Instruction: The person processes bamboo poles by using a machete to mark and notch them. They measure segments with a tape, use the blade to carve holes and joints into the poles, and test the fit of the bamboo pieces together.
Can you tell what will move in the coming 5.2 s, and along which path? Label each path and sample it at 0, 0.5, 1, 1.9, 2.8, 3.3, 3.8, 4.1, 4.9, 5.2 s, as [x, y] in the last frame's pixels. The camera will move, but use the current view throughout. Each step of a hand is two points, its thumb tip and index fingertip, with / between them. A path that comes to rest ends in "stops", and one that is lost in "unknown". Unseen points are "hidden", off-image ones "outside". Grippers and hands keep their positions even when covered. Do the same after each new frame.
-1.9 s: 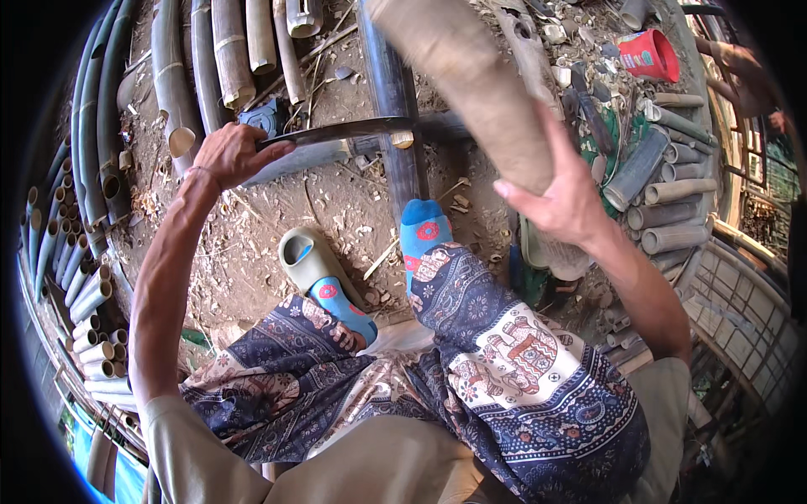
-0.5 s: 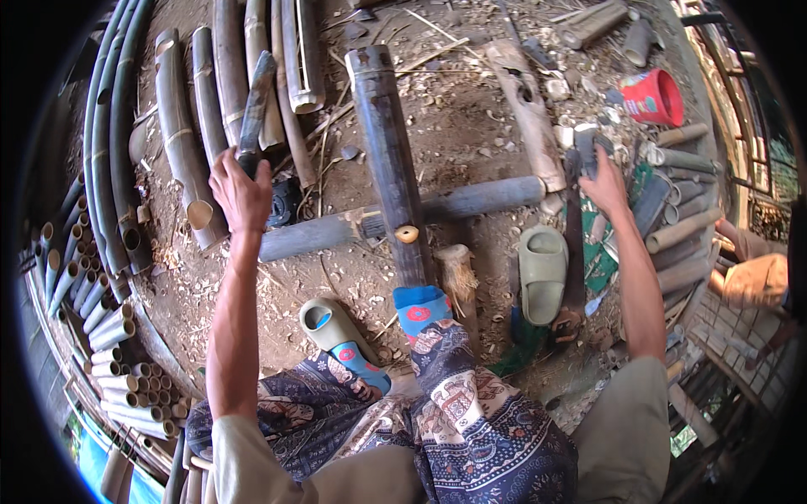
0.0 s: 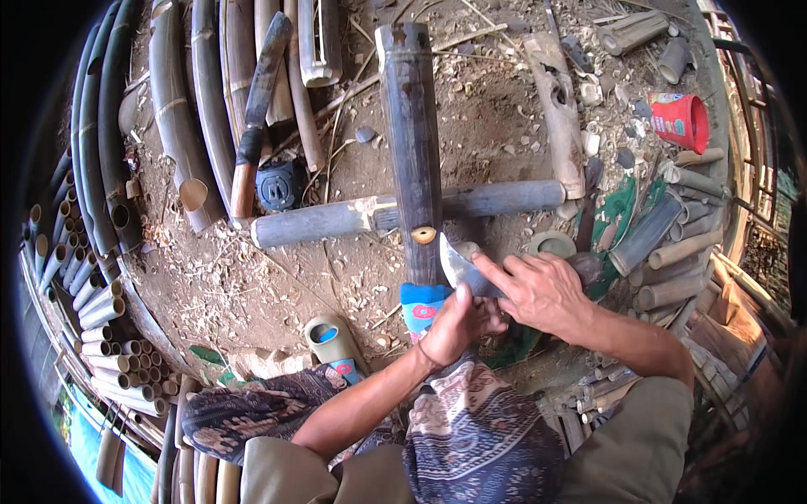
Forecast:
curved carving knife with dark handle: [504, 272] [501, 269] [421, 296] [476, 243] [469, 241] [384, 295] [442, 265] [415, 281] [405, 288] [437, 302]
left hand: [460, 286]/[496, 280] [452, 255]/[478, 242] [430, 269]/[427, 269] [491, 282]/[474, 241] [475, 359]/[459, 300] [374, 332]/[360, 315] [387, 263]/[381, 254] [358, 296]/[359, 280] [354, 304]/[358, 288] [400, 340]/[395, 319]
right hand: [504, 301]/[483, 257] [488, 281]/[481, 257] [420, 311]/[425, 271] [473, 246]/[480, 250] [471, 255]/[477, 253] [383, 275]/[374, 300] [448, 247]/[430, 244] [422, 269]/[396, 271] [421, 273]/[401, 273] [436, 283]/[424, 285]

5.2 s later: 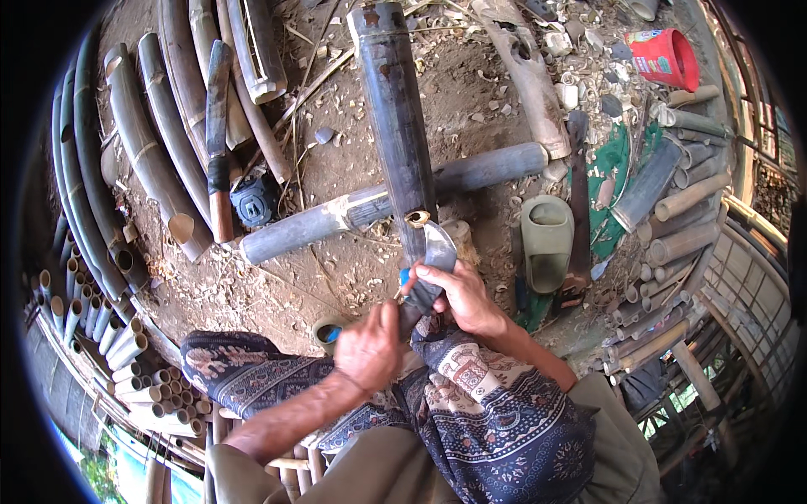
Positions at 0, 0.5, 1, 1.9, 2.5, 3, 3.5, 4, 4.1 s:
curved carving knife with dark handle: [421, 290] [383, 274] [395, 267] [540, 268] [457, 259] [477, 188] [437, 277] [446, 248] [446, 248]
dark bamboo segment with carved hole: [400, 145] [400, 145] [400, 145] [357, 164] [365, 153] stops
left hand: [397, 331]/[387, 311] [362, 305]/[354, 291] [376, 296]/[353, 291] [416, 240]/[377, 218] [445, 241]/[450, 256] [383, 234]/[426, 212] [420, 253]/[442, 257] [425, 234]/[445, 234] [421, 234]/[443, 231]
right hand: [421, 269]/[411, 273] [385, 257]/[375, 265] [425, 245]/[398, 250] [535, 292]/[538, 254] [455, 276]/[441, 240] [447, 254]/[443, 245] [440, 292]/[434, 254] [451, 264]/[435, 237] [449, 264]/[436, 238]

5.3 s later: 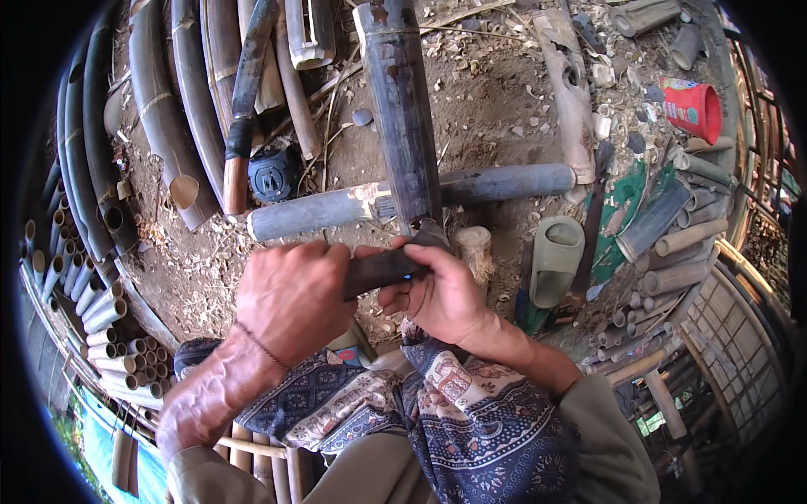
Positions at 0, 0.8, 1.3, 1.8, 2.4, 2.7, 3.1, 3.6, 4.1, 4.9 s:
curved carving knife with dark handle: [373, 271] [406, 267] [426, 303] [394, 299] [401, 289] [374, 276] [346, 239] [396, 298] [497, 262] [439, 291]
left hand: [337, 293]/[333, 272] [349, 277]/[350, 268] [408, 334]/[400, 316] [357, 329]/[362, 303] [400, 315]/[393, 306] [339, 287]/[334, 276] [368, 269]/[357, 270] [370, 320]/[364, 309] [493, 299]/[508, 277] [433, 257]/[427, 276]
right hand: [418, 242]/[392, 241] [428, 244]/[400, 248] [426, 275]/[417, 287] [416, 275]/[397, 278] [394, 280]/[396, 286] [403, 257]/[381, 251] [420, 243]/[390, 236] [407, 282]/[394, 282] [509, 286]/[488, 235] [433, 302]/[432, 259]

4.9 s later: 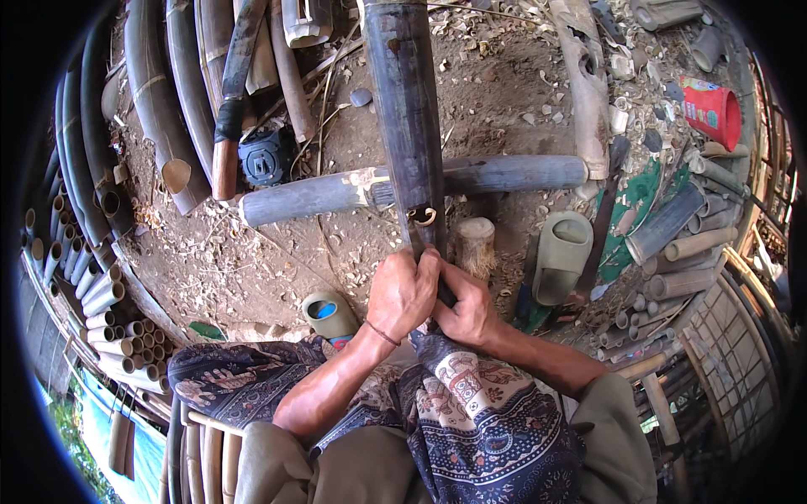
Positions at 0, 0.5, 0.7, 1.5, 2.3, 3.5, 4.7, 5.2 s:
curved carving knife with dark handle: [438, 285] [508, 263] [465, 278] [485, 253] [474, 243] [365, 265] [505, 39] [520, 68]
thin tan bamboo stick: [285, 60] [285, 60] [285, 60] [285, 60] [285, 60] [285, 60] [244, 3] [285, 393]
left hand: [433, 249]/[426, 268] [450, 242]/[478, 232] [446, 246]/[462, 248] [464, 229]/[477, 235] [482, 332]/[464, 261] [321, 265]/[322, 255] [316, 116]/[292, 105] [379, 332]/[402, 287]
right hand: [430, 296]/[431, 251] [497, 281]/[477, 247] [469, 296]/[458, 252] [478, 262]/[466, 227] [462, 253]/[471, 237] [406, 256]/[377, 247] [495, 45]/[531, 30] [402, 294]/[390, 243]

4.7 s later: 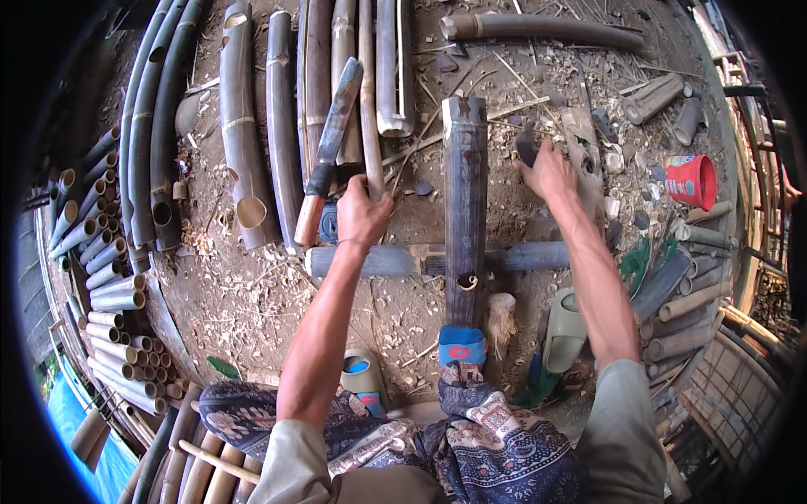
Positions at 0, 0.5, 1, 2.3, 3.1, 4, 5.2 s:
curved carving knife with dark handle: [528, 149] [540, 178] stops
dark bamboo segment with carved hole: [465, 233] [465, 233] [465, 233] [465, 233] [467, 266] [451, 66] [451, 66]
blue-gray bamboo segment with pale node: [438, 260] [438, 260] [438, 260] [438, 260] [438, 260] [455, 258] [470, 177]
thin tan bamboo stick: [367, 88] [500, 264] [660, 431] [292, 302] [289, 335] stops
smooth brown bamboo segment: [542, 26] [542, 26] [542, 26] [542, 26] [542, 26] [552, 32] [644, 213]
left hand: [386, 194]/[365, 182] [435, 363]/[451, 333] outside/[696, 479] [296, 289]/[291, 283] [373, 223]/[352, 209] [408, 247]/[401, 248] [470, 220]/[445, 195]
right hand: [522, 154]/[548, 141] [474, 315]/[464, 284] [499, 323]/[494, 301] [531, 355]/[543, 340] [445, 323]/[471, 295] [497, 53]/[487, 13] [618, 287]/[675, 258]

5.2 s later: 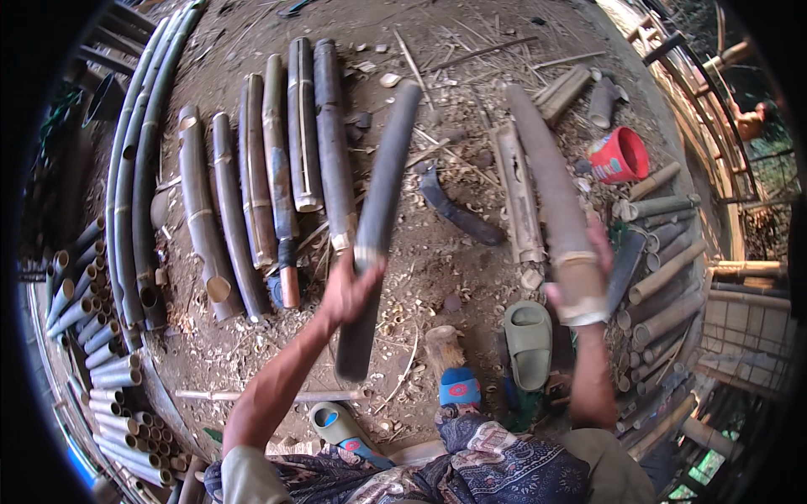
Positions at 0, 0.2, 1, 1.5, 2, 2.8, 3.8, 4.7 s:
dark bamboo segment with carved hole: [332, 145] [332, 145] [332, 145] [332, 145] [332, 145] [332, 145] [357, 324] [365, 325]
blue-gray bamboo segment with pale node: [376, 227] [340, 145] [437, 86] [437, 86] [446, 83] [507, 132] [514, 153] [514, 153]
smooth brown bamboo segment: [557, 202] [491, 205] [361, 281] [394, 293] [396, 288] [395, 290] [398, 301] [400, 312]
pale weathered notched bamboo piece: [518, 202] [518, 202] [451, 246] [408, 275] stops
left hand: [382, 264]/[364, 249] [363, 175]/[316, 155] [401, 405]/[374, 376] [421, 392]/[393, 371] [429, 389]/[392, 373] [352, 240]/[318, 235] [377, 353]/[369, 336] [409, 368]/[359, 349]
right hand: [541, 283]/[594, 230] [439, 303]/[493, 248] [481, 281]/[491, 240] [428, 286]/[414, 257] [464, 149]/[488, 130] [521, 220]/[529, 193] [396, 303]/[410, 286] [402, 306]/[423, 282]

